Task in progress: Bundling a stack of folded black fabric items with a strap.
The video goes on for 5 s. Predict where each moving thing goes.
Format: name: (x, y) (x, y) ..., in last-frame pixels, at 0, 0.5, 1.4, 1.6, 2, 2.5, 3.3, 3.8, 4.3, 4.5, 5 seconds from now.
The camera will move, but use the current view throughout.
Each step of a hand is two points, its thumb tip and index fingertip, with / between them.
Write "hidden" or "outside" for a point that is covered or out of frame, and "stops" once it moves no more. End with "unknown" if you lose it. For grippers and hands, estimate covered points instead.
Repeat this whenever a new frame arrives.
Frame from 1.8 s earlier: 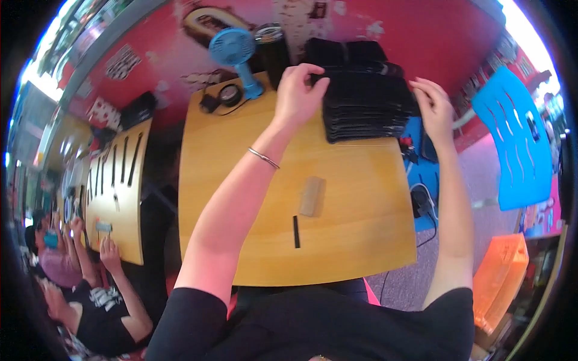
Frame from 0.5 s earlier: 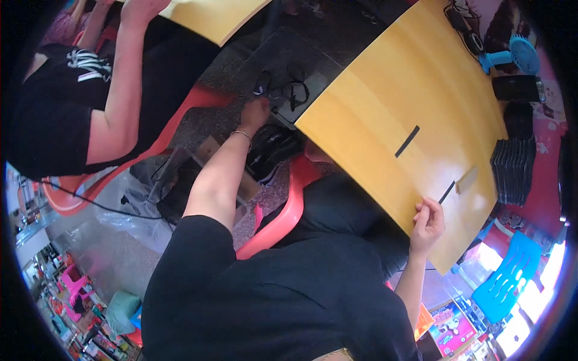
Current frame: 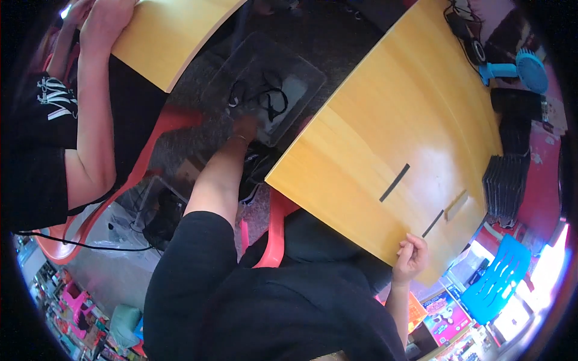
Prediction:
tangled bunch of black and grey straps: (259, 96) (256, 93) (254, 101) (253, 97) (240, 112) (236, 109) (248, 131) (284, 191) (406, 242) (428, 223) (462, 212)
left hand: (257, 123)/(256, 120) (273, 108)/(274, 105) (247, 84)/(248, 77) (234, 81)/(239, 75) (210, 92)/(225, 82) (200, 104)/(213, 86) (223, 122)/(227, 112) (221, 137)/(244, 126) (363, 172)/(398, 140) (432, 157)/(447, 151) (456, 219)/(470, 194)
right hand: (413, 239)/(410, 234) (413, 244)/(409, 240) (407, 237)/(405, 233) (407, 234)/(405, 230) (313, 248)/(310, 230) (231, 111)/(238, 85) (331, 136)/(333, 132) (481, 229)/(471, 223) (522, 256)/(522, 249) (509, 242)/(512, 248) (511, 208)/(498, 218)

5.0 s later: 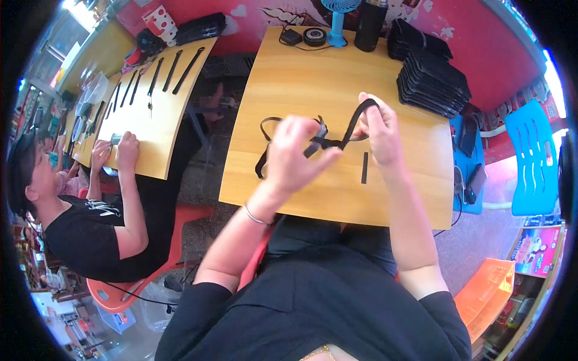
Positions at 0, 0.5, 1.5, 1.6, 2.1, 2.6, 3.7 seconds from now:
tangled bunch of black and grey straps: (316, 140) (297, 150) (267, 167) (270, 171) (272, 183) (286, 189) (273, 188)
left hand: (335, 148)/(318, 126) (284, 129)/(283, 125) (264, 138)/(265, 136) (269, 143)/(269, 141) (272, 157)/(274, 165) (291, 161)/(293, 166) (271, 153)/(275, 164)
right hand: (366, 94)/(366, 113) (353, 107)/(354, 97) (298, 134)/(293, 126) (304, 129)/(297, 127) (442, 87)/(436, 80) (336, 144)/(341, 102) (338, 171)/(346, 165)

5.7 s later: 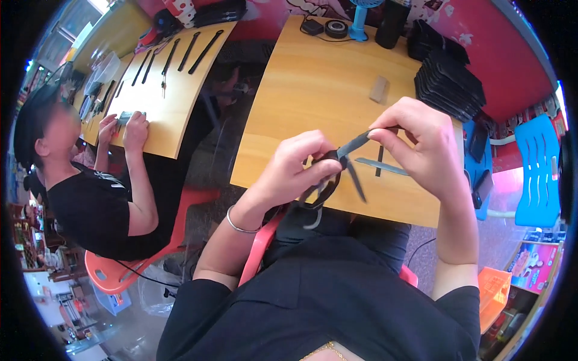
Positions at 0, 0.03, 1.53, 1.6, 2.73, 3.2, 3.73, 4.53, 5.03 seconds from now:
tangled bunch of black and grey straps: (327, 179) (326, 179) (295, 178) (294, 179) (313, 154) (298, 144) (288, 127) (291, 133) (299, 138)
left hand: (338, 167)/(331, 159) (338, 167)/(331, 159) (268, 128)/(272, 146) (273, 131)/(275, 145) (294, 199)/(312, 136) (292, 138)/(295, 134) (303, 131)/(294, 120) (304, 133)/(290, 111) (304, 141)/(302, 117)
right hand: (380, 135)/(387, 128) (383, 135)/(390, 129) (318, 160)/(310, 135) (316, 152)/(307, 135) (363, 99)/(346, 102) (356, 115)/(344, 105) (319, 150)/(319, 142) (336, 133)/(323, 122) (335, 140)/(319, 134)

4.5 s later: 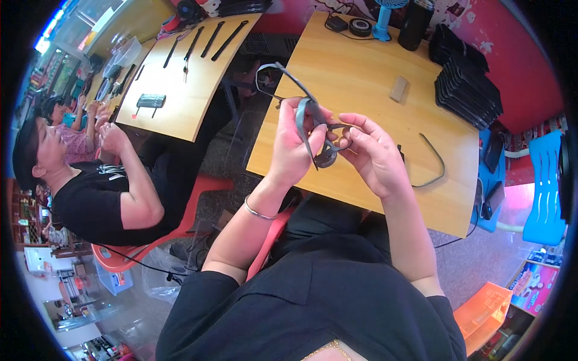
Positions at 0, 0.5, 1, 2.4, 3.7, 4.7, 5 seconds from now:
tangled bunch of black and grey straps: (312, 122) (320, 127) (314, 97) (287, 114) (283, 130) (318, 137) (314, 141)
left hand: (325, 123)/(313, 100) (324, 131)/(324, 107) (337, 131)/(320, 86) (315, 113)/(312, 113) (308, 148)/(304, 148) (272, 174)/(271, 174) (265, 179)/(264, 178)
right hand: (357, 125)/(344, 113) (355, 132)/(340, 125) (369, 110)/(359, 98) (349, 139)/(340, 136) (346, 152)/(335, 131) (401, 152)/(384, 140) (397, 153)/(382, 135)

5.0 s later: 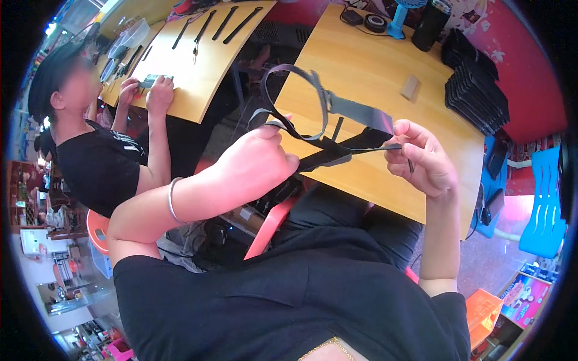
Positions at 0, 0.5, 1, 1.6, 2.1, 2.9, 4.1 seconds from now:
tangled bunch of black and grey straps: (330, 128) (354, 87) (374, 113) (356, 145) (349, 158) (356, 183) (389, 161)
left hand: (275, 165)/(274, 163) (362, 153)/(352, 113) (354, 133)/(355, 126) (352, 130)/(352, 135) (352, 134)/(347, 143) (360, 166)/(353, 170) (242, 94)/(254, 136)
right hand: (413, 147)/(399, 128) (406, 116)/(382, 106) (387, 125)/(387, 84) (375, 133)/(390, 116) (368, 159)/(381, 147) (377, 166)/(375, 159) (462, 145)/(438, 143)

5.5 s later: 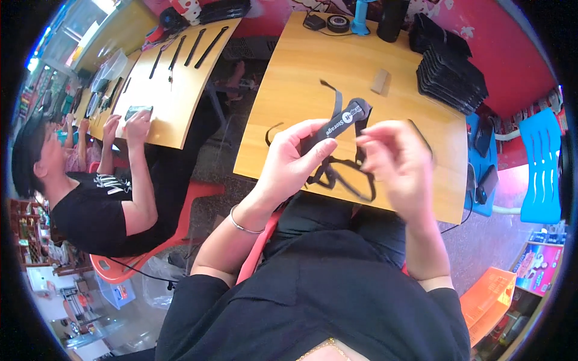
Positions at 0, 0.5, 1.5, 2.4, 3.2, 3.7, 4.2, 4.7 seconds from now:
tangled bunch of black and grey straps: (341, 135) (334, 140) (342, 147) (320, 126) (274, 177) (263, 213) (256, 215) (279, 221)
left hand: (336, 140)/(335, 131) (335, 139)/(318, 115) (331, 159)/(330, 153) (202, 109)/(214, 122) (209, 168)/(238, 161) (236, 223)/(269, 230) (238, 246)/(275, 218) (269, 216)/(283, 224)
right hand: (381, 136)/(377, 127) (343, 138)/(334, 132) (342, 127)/(338, 127) (459, 142)/(454, 136) (392, 185)/(388, 150) (292, 221)/(284, 196) (288, 213)/(280, 202) (290, 205)/(270, 197)

